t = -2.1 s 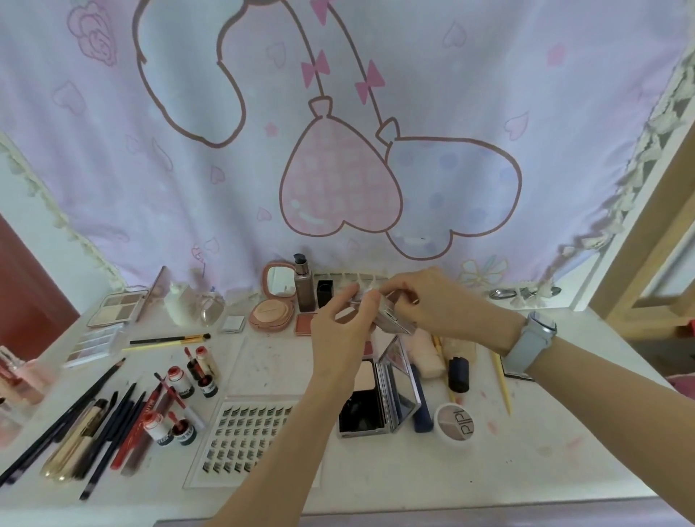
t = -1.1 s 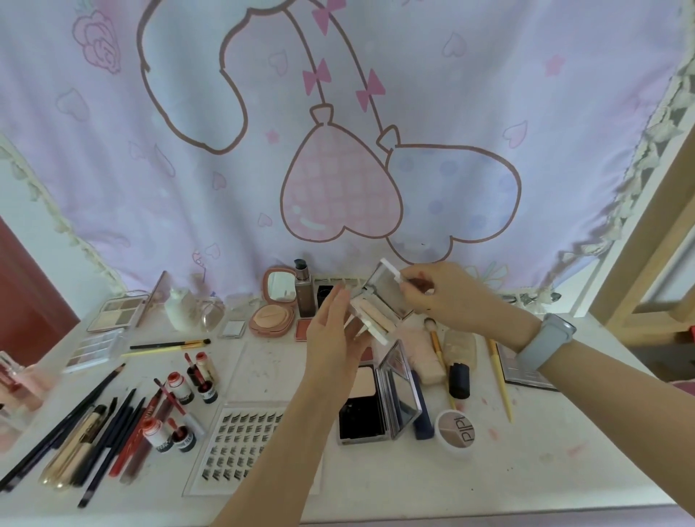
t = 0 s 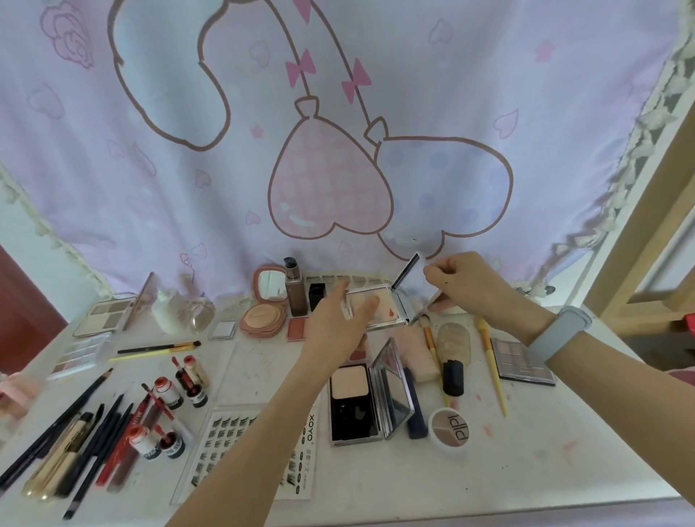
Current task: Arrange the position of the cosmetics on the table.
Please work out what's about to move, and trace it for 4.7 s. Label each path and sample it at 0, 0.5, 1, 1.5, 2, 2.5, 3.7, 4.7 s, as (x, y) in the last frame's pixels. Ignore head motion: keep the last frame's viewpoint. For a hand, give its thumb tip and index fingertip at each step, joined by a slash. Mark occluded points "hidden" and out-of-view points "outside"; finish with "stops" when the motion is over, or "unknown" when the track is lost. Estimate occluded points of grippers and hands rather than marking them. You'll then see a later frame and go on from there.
silver highlighter compact: (379, 305) (361, 304) (352, 310) stops
peach squeeze tube: (418, 354) (418, 354) (418, 354) (418, 354) (409, 344) (444, 308) (400, 305) (414, 331)
small peach tube cap: hidden hidden hidden hidden hidden (490, 300) (466, 326) hidden
left hand: (375, 293)/(347, 272) (307, 348)/(299, 334) (309, 364)/(298, 343) (309, 364)/(299, 345) (309, 364)/(298, 344) (320, 326)/(323, 312) (387, 303)/(397, 308) (308, 360)/(295, 347)
right hand: (423, 267)/(451, 277) (393, 277)/(402, 293) (390, 282)/(398, 306) (422, 367)/(409, 339) (427, 362)/(421, 342) (461, 296)/(462, 298) (452, 306)/(438, 308) (415, 317)/(428, 324)

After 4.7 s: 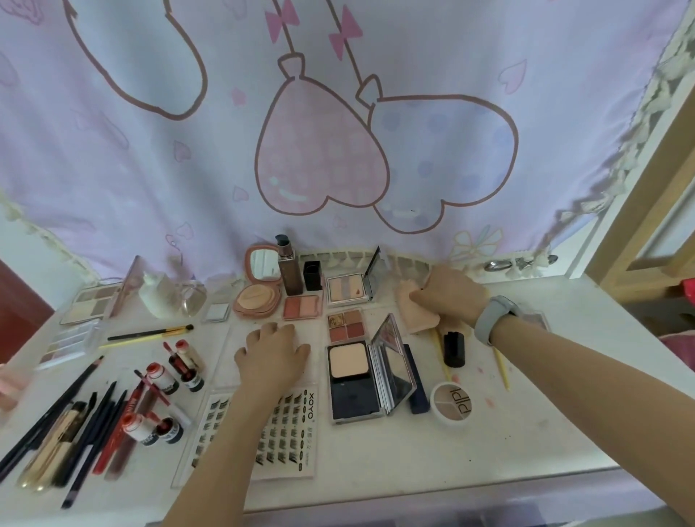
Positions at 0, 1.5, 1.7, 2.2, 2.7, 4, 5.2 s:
yellow makeup brush with orange ferrule: (441, 351) (441, 351) (441, 351) (441, 351) (447, 339) (214, 294) (145, 351)
left hand: (305, 340)/(292, 327) (306, 339)/(292, 324) (306, 339)/(292, 325) (306, 340)/(291, 324) (305, 340)/(290, 327) (163, 377)/(166, 357) outside
right hand: (414, 292)/(428, 298) (427, 287)/(429, 278) (444, 292)/(432, 282) (432, 299)/(431, 296) (447, 351)/(435, 343) (292, 284)/(279, 277) (101, 344)/(118, 347)

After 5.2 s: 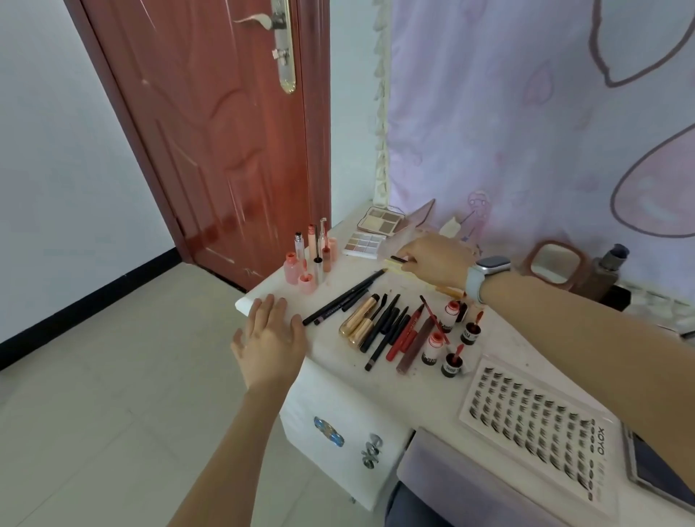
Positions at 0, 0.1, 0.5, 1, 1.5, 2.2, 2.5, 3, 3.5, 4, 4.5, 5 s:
left hand: (293, 315)/(280, 298) (292, 316)/(281, 298) (293, 317)/(280, 298) (291, 317)/(280, 299) (286, 316)/(279, 298) outside outside outside outside outside outside outside
right hand: (404, 260)/(411, 269) (410, 257)/(413, 257) (472, 285)/(471, 290) (466, 285)/(468, 290) (484, 278)/(480, 271) outside outside outside outside outside outside outside

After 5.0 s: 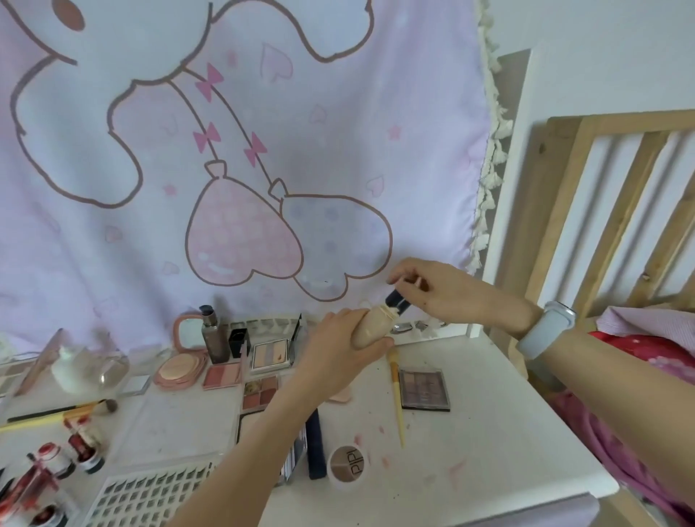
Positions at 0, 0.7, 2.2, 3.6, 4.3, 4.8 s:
beige foundation bottle: (374, 326) (373, 321) (375, 330) (465, 349) stops
black foundation cap with applicator: (399, 299) (399, 291) (402, 294) (511, 353) (491, 346) (487, 349)
left hand: (390, 337)/(375, 328) (391, 329)/(377, 316) (392, 343)/(382, 321) (491, 361)/(474, 359) (472, 330)/(469, 357) (461, 357)/(449, 338)
right hand: (396, 282)/(390, 290) (400, 281)/(379, 261) (407, 289)/(394, 287) (503, 359)/(506, 345) (486, 355)/(488, 341) (489, 365)/(495, 343)

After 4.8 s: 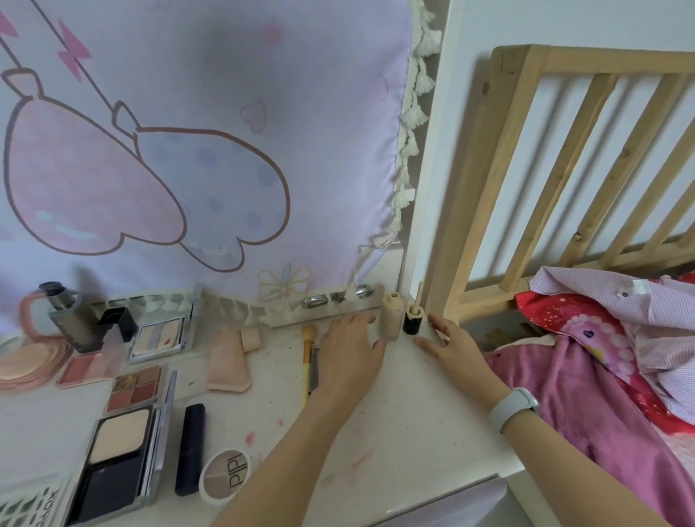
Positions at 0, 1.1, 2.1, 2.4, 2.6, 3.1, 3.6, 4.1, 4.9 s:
dark nine-pan eyeshadow palette: (315, 367) (334, 378) (373, 382) (395, 378) stops
clear palette lid: hidden (343, 377) (424, 358) (442, 338) (445, 333) (451, 334) (448, 344) stops
round white concealer pot: (226, 476) (226, 476) (226, 476) (226, 476) (226, 476) (226, 476) (238, 468) (250, 459) (314, 472)
round clear lid with lettering: (227, 474) (227, 474) (227, 474) (227, 474) (227, 474) (227, 474) (240, 464) (253, 454) (328, 466)
left hand: (381, 332)/(372, 310) (323, 360)/(353, 361) (348, 353)/(362, 362) (394, 393)/(385, 372) (401, 400)/(378, 358) (398, 406)/(377, 362) (255, 468)/(262, 434) outside/(204, 480) (348, 497)/(318, 432)
right hand: (414, 337)/(424, 311) (334, 408)/(334, 361) (428, 351)/(418, 346) (444, 334)/(437, 340) (445, 326)/(444, 327) (455, 337)/(467, 309) (304, 459)/(291, 424) (237, 470)/(238, 421) (315, 448)/(320, 431)

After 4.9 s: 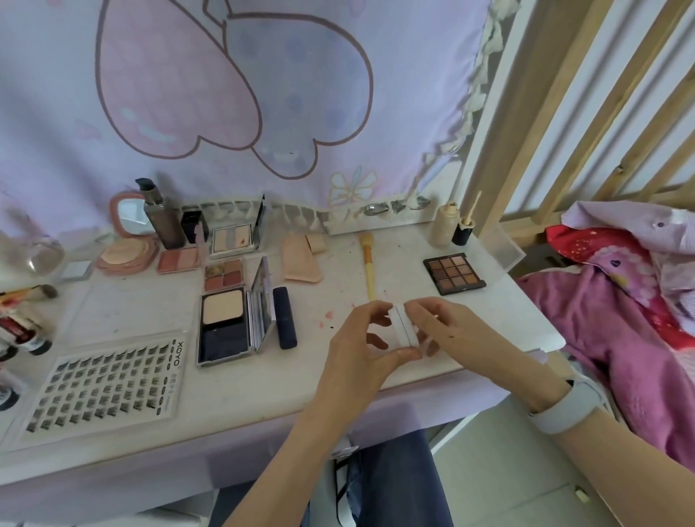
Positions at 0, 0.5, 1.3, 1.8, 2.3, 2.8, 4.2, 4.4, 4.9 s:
round white concealer pot: (400, 327) (409, 316) (472, 310) (468, 314) (468, 314) (468, 314) (468, 314) (468, 314) hidden
round clear lid with lettering: (408, 325) (475, 288) (504, 305) stops
navy cosmetic stick: (285, 317) (285, 317) (285, 317) (285, 317) (322, 311) (389, 349) (400, 268) (401, 266) (396, 273)
navy cosmetic stick cap: hidden hidden hidden hidden (348, 313) (405, 333) (419, 275) (416, 273) (411, 277)
left hand: (424, 349)/(396, 304) (428, 338)/(415, 291) (470, 326)/(448, 273) (304, 387)/(305, 372) (285, 387)/(290, 374) (400, 350)/(400, 331) (402, 273)/(408, 261) (403, 275)/(405, 260) (364, 320)/(360, 292)
right hand: (404, 306)/(395, 305) (466, 302)/(467, 267) (508, 314)/(518, 286) (315, 333)/(319, 314) (335, 314)/(341, 307) (404, 338)/(397, 329) (422, 272)/(418, 258) (418, 269)/(412, 258) (412, 274)/(401, 266)

